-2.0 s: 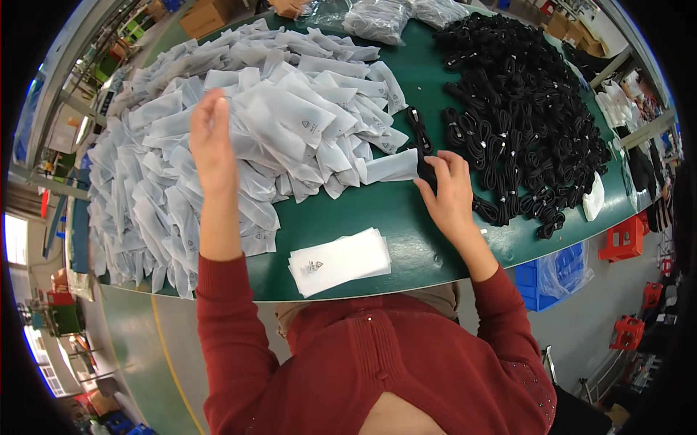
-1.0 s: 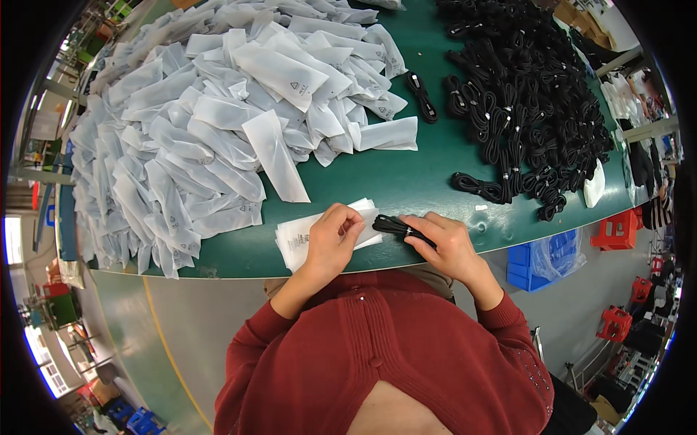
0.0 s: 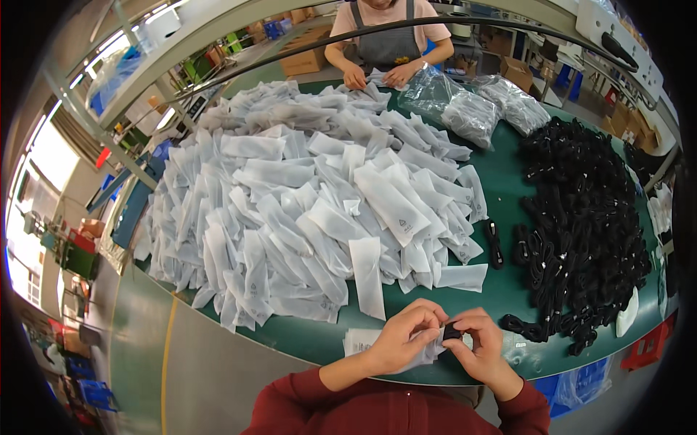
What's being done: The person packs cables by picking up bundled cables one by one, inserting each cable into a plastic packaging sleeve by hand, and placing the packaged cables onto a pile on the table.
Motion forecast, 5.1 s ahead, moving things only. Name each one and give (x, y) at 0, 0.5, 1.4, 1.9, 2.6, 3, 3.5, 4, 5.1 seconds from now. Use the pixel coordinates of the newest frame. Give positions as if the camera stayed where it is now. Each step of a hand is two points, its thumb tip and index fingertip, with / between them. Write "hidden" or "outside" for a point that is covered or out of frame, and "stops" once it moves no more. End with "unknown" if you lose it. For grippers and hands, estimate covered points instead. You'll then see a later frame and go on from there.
bundled black cable: (493, 244) (493, 244) (493, 244) (494, 241) (477, 318) (458, 342) (443, 359) (449, 353) hidden
bundled black cable: hidden hidden hidden hidden (500, 247) (500, 247) (500, 247) (500, 247) (465, 313)
frosted plastic sleeve: (401, 346) (382, 242) hidden hidden (381, 210) stops
frosted plastic sleeve: hidden (392, 348) (392, 348) (392, 348) (392, 348) (384, 347) (389, 336) (397, 347) (364, 249)
left hand: (436, 333)/(432, 332) (381, 240)/(381, 243) (403, 231)/(393, 188) (400, 218)/(386, 181) (400, 322)/(404, 311) (421, 349)/(420, 344) stops
right hand: (438, 345)/(454, 326) (500, 256)/(502, 241) (497, 267)/(499, 254) (500, 260)/(501, 250) (480, 331)/(482, 307) (459, 351)/(464, 328) (449, 368)/(439, 355) (435, 355)/(440, 336) (463, 323)/(468, 303)

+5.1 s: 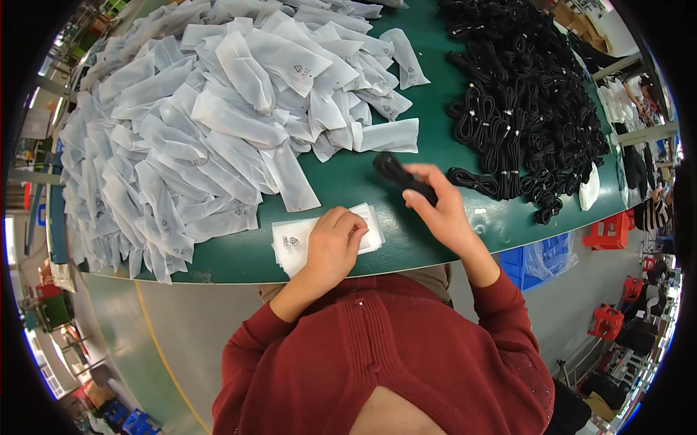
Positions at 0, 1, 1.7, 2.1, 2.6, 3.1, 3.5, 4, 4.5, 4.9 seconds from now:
bundled black cable: (404, 178) (383, 218) hidden hidden hidden hidden hidden hidden hidden hidden
bundled black cable: (473, 182) (473, 182) (471, 182) (420, 201) (391, 241) (370, 229) hidden hidden hidden hidden
bundled black cable: hidden hidden hidden hidden hidden hidden (462, 119) (438, 168) (404, 240) (405, 231)
frosted plastic sleeve: (322, 238) (328, 200) (291, 94) stops
frosted plastic sleeve: hidden hidden (334, 235) (326, 238) (325, 234) (333, 231) (258, 86) (297, 144) stops
left hand: (362, 232)/(359, 227) (361, 219)/(353, 214) (265, 133)/(265, 113) (366, 234)/(362, 224) (365, 239)/(361, 234) (352, 224)/(349, 220) (274, 144)/(270, 120) (370, 238)/(366, 232) (363, 233)/(359, 231) (368, 239)/(368, 236)
right hand: (407, 193)/(407, 168) (382, 233)/(388, 198) (480, 202)/(483, 179) (435, 214)/(434, 204) (403, 249)/(400, 238) (380, 241)/(377, 215) (446, 137)/(456, 135) (448, 176)/(451, 165) (418, 246)/(412, 232) (404, 233)/(402, 226)

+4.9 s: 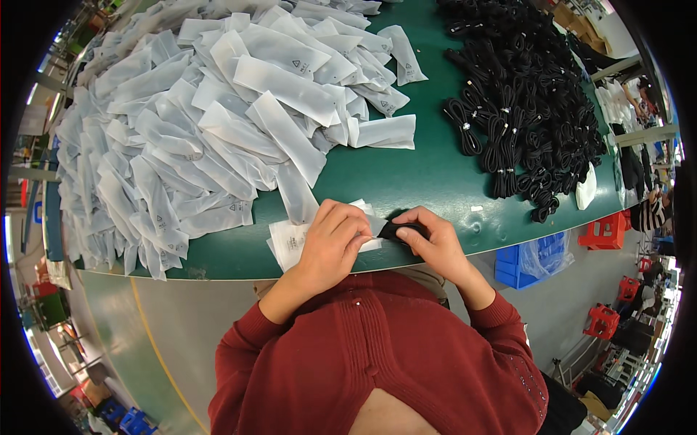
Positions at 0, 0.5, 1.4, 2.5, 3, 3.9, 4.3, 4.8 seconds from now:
bundled black cable: (462, 126) (462, 126) (416, 187) (393, 219) hidden hidden hidden hidden
bundled black cable: hidden hidden (469, 113) (469, 113) (469, 113) (461, 130) (480, 121) (411, 189)
frosted plastic sleeve: (325, 233) (303, 153) (248, 115) (248, 115) (248, 115) hidden hidden hidden
frosted plastic sleeve: hidden (329, 241) (322, 236) (339, 241) (366, 208) (289, 84) (288, 49) (323, 89)
left hand: (364, 236)/(364, 233) (264, 137)/(288, 122) (361, 228)/(358, 225) (376, 230)/(373, 226) (372, 185)/(373, 187) (353, 138)/(360, 105) (343, 121)/(348, 85) (349, 231)/(347, 219)
right hand: (400, 231)/(398, 223) (455, 156)/(444, 139) (422, 194)/(422, 183) (386, 216)/(396, 217) (374, 218)/(383, 205) (465, 141)/(469, 120) (482, 146)/(482, 134) (412, 196)/(413, 179)

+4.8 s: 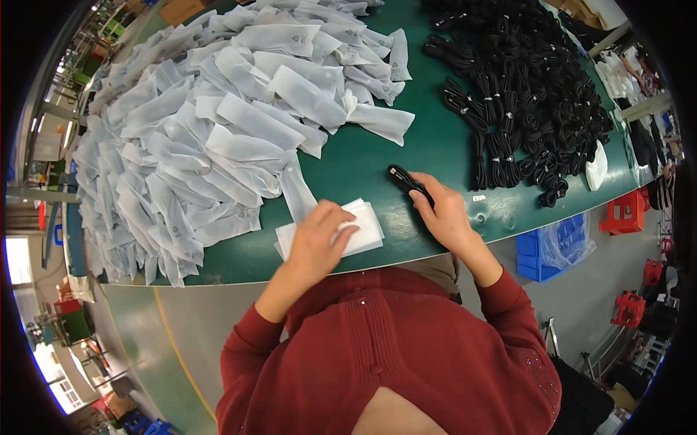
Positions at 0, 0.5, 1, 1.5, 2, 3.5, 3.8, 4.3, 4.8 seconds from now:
bundled black cable: (412, 186) (412, 213) (398, 239) (396, 234) hidden hidden hidden hidden hidden
bundled black cable: (478, 161) (478, 161) (478, 161) (478, 161) (481, 161) (401, 230) (421, 233) (404, 185) (401, 229)
frosted plastic sleeve: (330, 232) (327, 237) (326, 236) (330, 236) (293, 136) (282, 134) stops
left hand: (353, 231)/(350, 220) (367, 232)/(363, 229) (365, 235)/(361, 231) (366, 226)/(363, 223) (239, 108)/(236, 93) (360, 227)/(356, 225) (364, 230)/(361, 226) (367, 230)/(364, 228) (363, 226)/(359, 224)
right hand: (413, 193)/(413, 176) (415, 221)/(411, 204) (398, 241)/(393, 229) (382, 240)/(383, 218) (469, 159)/(484, 142) (427, 246)/(407, 230) (434, 243)/(429, 225) (414, 203)/(413, 174) (416, 239)/(414, 225)

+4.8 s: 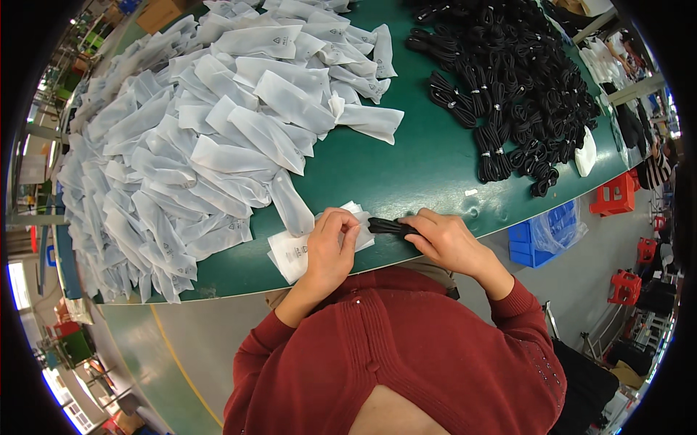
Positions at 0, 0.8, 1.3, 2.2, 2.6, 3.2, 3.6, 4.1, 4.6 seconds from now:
bundled black cable: (394, 227) (381, 203) (329, 139) hidden hidden hidden hidden hidden hidden
bundled black cable: hidden hidden hidden (426, 138) (414, 165) (501, 151) (432, 180) (389, 235) (382, 233)
frosted plastic sleeve: (319, 239) (332, 215) (301, 142) (279, 101) (242, 103) stops
left hand: (356, 227)/(352, 225) (352, 209)/(350, 204) (304, 135)/(306, 141) (228, 73)/(243, 66) (347, 226)/(344, 215) (352, 232)/(349, 232) (354, 225)/(347, 225) (350, 228)/(345, 226) (354, 230)/(351, 226)
right hand: (410, 236)/(407, 222) (382, 213)/(394, 188) (441, 113)/(447, 102) (433, 150)/(439, 139) (418, 168)/(416, 156) (500, 136)/(499, 129) (448, 186)/(449, 178) (415, 239)/(407, 230) (392, 239)/(381, 228)

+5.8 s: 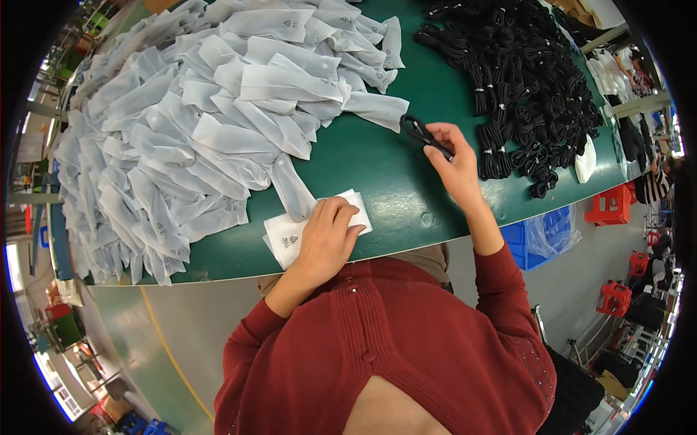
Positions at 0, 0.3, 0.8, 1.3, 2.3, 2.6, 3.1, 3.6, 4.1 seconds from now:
bundled black cable: (428, 138) (406, 164) (394, 201) (390, 227) (382, 221) (375, 215) (362, 201) hidden hidden
bundled black cable: hidden hidden hidden hidden hidden hidden hidden (488, 137) (419, 175)
frosted plastic sleeve: (315, 228) (315, 228) (315, 229) (314, 228) (316, 228) (315, 229) (343, 226) (255, 85) (273, 65)
left hand: (358, 227)/(355, 211) (360, 225)/(355, 210) (353, 216)/(349, 214) (355, 224)/(354, 221) (362, 223)/(361, 220) (359, 226)/(362, 219) (342, 191)/(348, 195) (203, 127)/(203, 107) (359, 219)/(355, 212)
right hand: (429, 149)/(430, 128) (410, 174)/(405, 154) (401, 208)/(393, 190) (396, 221)/(385, 220) (382, 204)/(391, 205) (365, 228)/(388, 223) (364, 228)/(363, 207) (473, 142)/(485, 138) (431, 186)/(428, 169)

